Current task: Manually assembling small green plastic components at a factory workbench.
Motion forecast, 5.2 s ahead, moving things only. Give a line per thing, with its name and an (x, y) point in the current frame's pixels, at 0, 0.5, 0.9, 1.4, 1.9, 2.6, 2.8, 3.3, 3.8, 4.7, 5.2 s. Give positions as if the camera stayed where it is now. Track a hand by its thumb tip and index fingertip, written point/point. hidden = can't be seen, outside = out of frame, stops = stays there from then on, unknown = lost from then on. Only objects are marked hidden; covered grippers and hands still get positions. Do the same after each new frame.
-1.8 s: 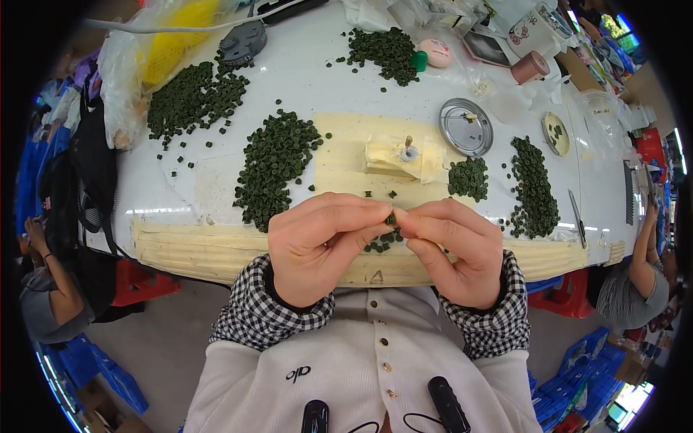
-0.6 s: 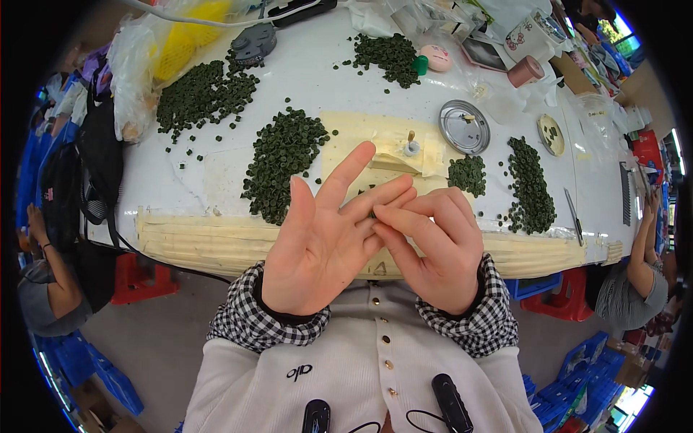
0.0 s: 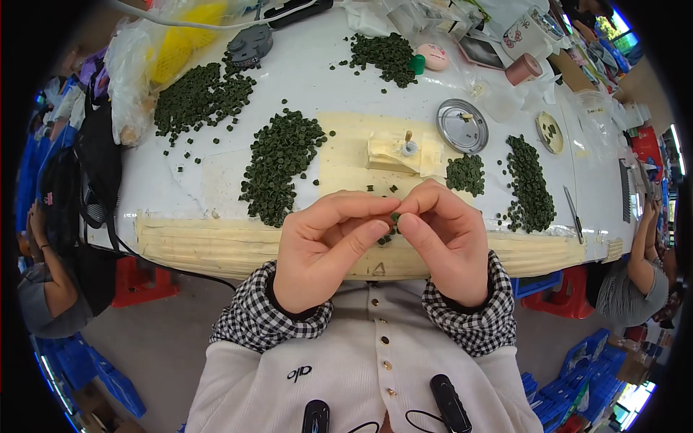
left hand: (376, 230)/(392, 201) (375, 230)/(384, 212) (374, 232)/(383, 213) (372, 230)/(379, 211) (372, 228)/(377, 209) (372, 229)/(376, 211) (372, 227)/(377, 209) (374, 229)/(381, 209) unknown
right hand: (401, 224)/(396, 217) (397, 223)/(396, 214) (396, 219)/(400, 208) (395, 224)/(398, 208) (399, 224)/(398, 204) (399, 221)/(395, 204) (398, 219)/(396, 204) (400, 221)/(401, 204) (401, 220)/(401, 204) (401, 229)/(397, 212) (401, 218)/(406, 205)

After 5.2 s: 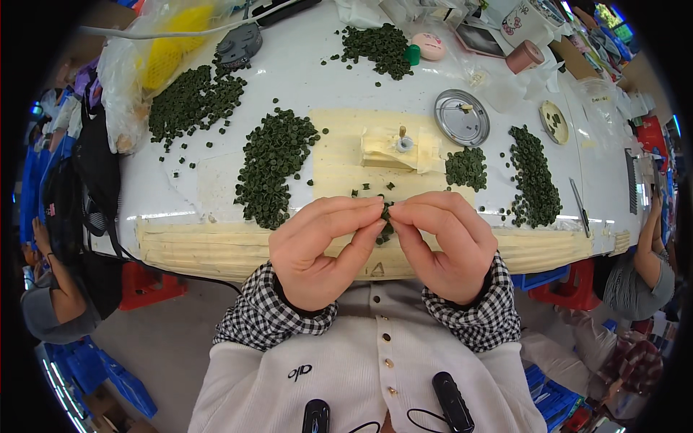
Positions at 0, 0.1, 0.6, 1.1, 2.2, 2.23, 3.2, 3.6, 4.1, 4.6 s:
small green plastic wheel: (387, 213) (389, 215) (392, 219) (378, 208) (387, 219) (387, 220) (385, 209) (384, 210) (384, 210) (371, 193)
small green plastic cap: hidden hidden hidden (444, 217) (394, 217) (394, 217) (388, 209) (387, 210) (387, 210) (373, 193)
left hand: (372, 226)/(375, 206) (373, 226)/(377, 207) (376, 226)/(381, 206) (364, 216)/(365, 200) (375, 231)/(379, 214) (375, 230)/(379, 214) (370, 220)/(375, 202) (367, 218)/(375, 201) (366, 215)/(375, 199) (354, 204)/(360, 188)
right hand: (398, 218)/(402, 206) (400, 217)/(404, 205) (403, 219)/(407, 212) (455, 217)/(459, 206) (398, 225)/(400, 213) (398, 226)/(401, 213) (398, 230)/(392, 203) (397, 231)/(390, 207) (398, 232)/(392, 206) (419, 138)/(425, 119)

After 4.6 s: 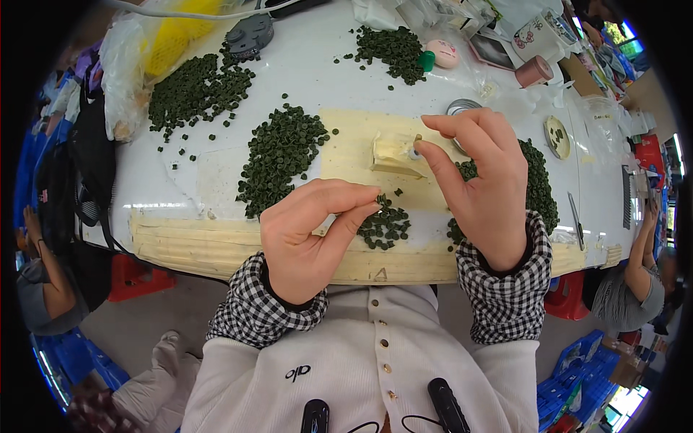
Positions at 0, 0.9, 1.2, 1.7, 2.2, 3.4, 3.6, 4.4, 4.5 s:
needle applicator with tan handle: (417, 141) (412, 192) (434, 176) (415, 143) stops
left hand: (363, 209)/(370, 193) (368, 213)/(373, 199) (368, 210)/(374, 197) (367, 209)/(372, 194) (365, 207)/(372, 192) (306, 170)/(301, 161) (309, 173)/(305, 165) (348, 211)/(362, 191) (355, 214)/(372, 191)
right hand: (432, 146)/(439, 128) (415, 190)/(419, 178) (437, 169)/(438, 160) (433, 154)/(438, 137) (405, 230)/(396, 199) (439, 225)/(442, 202) (443, 225)/(446, 202) (402, 230)/(403, 206) (398, 224)/(397, 204)

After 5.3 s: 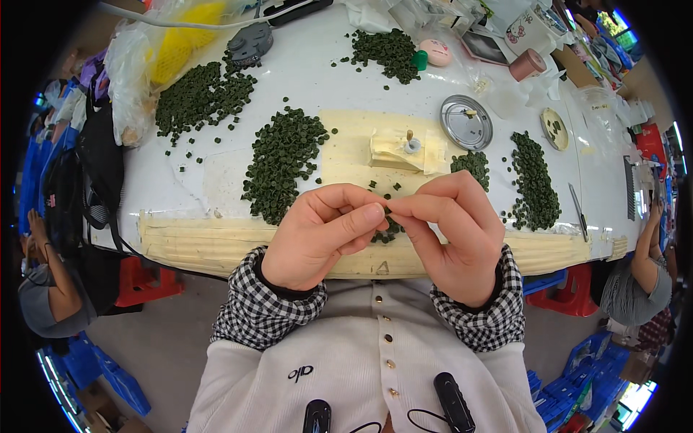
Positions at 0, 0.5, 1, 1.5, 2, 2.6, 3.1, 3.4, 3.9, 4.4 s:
left hand: (365, 208)/(384, 203) (378, 226)/(386, 208) (376, 226)/(378, 202) (372, 225)/(373, 205) (374, 224)/(386, 211) (376, 230)/(384, 215) (375, 232)/(387, 219) (377, 233)/(385, 222) (364, 219)/(366, 204) (374, 221)/(374, 202)
right hand: (402, 218)/(402, 200) (399, 222)/(400, 209) (398, 217)/(401, 206) (397, 220)/(399, 210) (400, 218)/(398, 207) (402, 226)/(399, 208) (407, 228)/(402, 213) (410, 227)/(402, 215) (401, 214)/(403, 203) (397, 213)/(398, 201)

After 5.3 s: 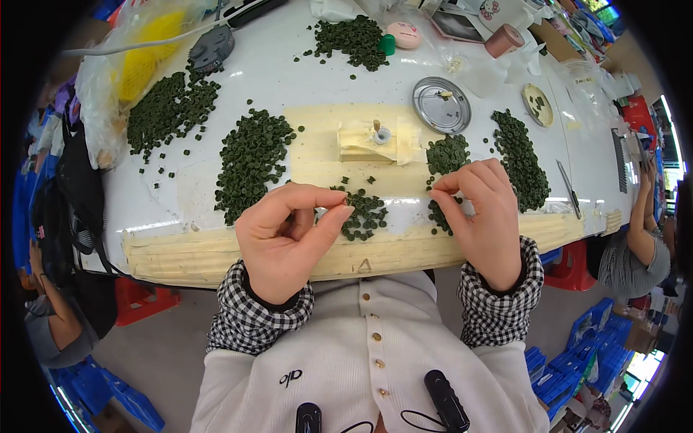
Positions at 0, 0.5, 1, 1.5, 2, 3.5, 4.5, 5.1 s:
small green plastic wheel: (350, 202) (354, 206) (362, 216) (367, 216) (371, 214) (358, 204) stops
small green plastic cap: (430, 188) (398, 206) (380, 211) (373, 214) (375, 212) (361, 204) stops
left hand: (329, 212)/(329, 201) (346, 219)/(340, 201) (349, 226)/(349, 210) (350, 225)/(353, 210) (349, 222)/(357, 208) (345, 216)/(345, 200) stops
right hand: (442, 193)/(450, 189) (406, 213)/(403, 196) (386, 217)/(372, 196) (379, 216)/(367, 205) (380, 209)/(368, 209) (374, 234)/(361, 201) (379, 234)/(367, 196) (394, 130)/(402, 119)

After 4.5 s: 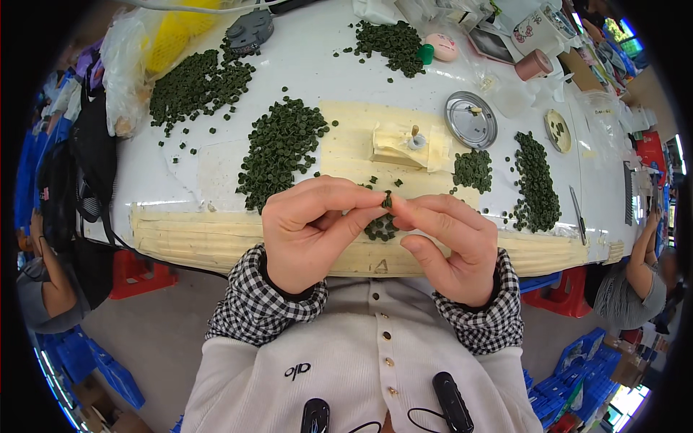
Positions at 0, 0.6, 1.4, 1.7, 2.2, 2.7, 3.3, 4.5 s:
needle applicator with tan handle: (415, 132) (417, 132) (418, 184) (438, 162) (416, 133) (427, 146) stops
small green plastic wheel: (387, 201) (386, 204) (390, 206) (390, 205) (384, 200) (305, 162) (301, 164) (362, 203)
small green plastic cap: (390, 201) (388, 204) (392, 206) (392, 205) (386, 200) (306, 161) (303, 162) (364, 204)
left hand: (370, 213)/(375, 198) (366, 217)/(371, 201) (367, 219)/(373, 202) (368, 220)/(374, 203) (363, 215)/(367, 200) (305, 175)/(293, 159) (302, 178)/(292, 159) (349, 213)/(350, 195)
right hand: (403, 235)/(399, 197) (430, 137)/(439, 128) (423, 185)/(417, 174) (432, 160)/(438, 154) (431, 141)/(432, 134) (413, 187)/(412, 174) (376, 187)/(382, 182) (398, 230)/(387, 199)

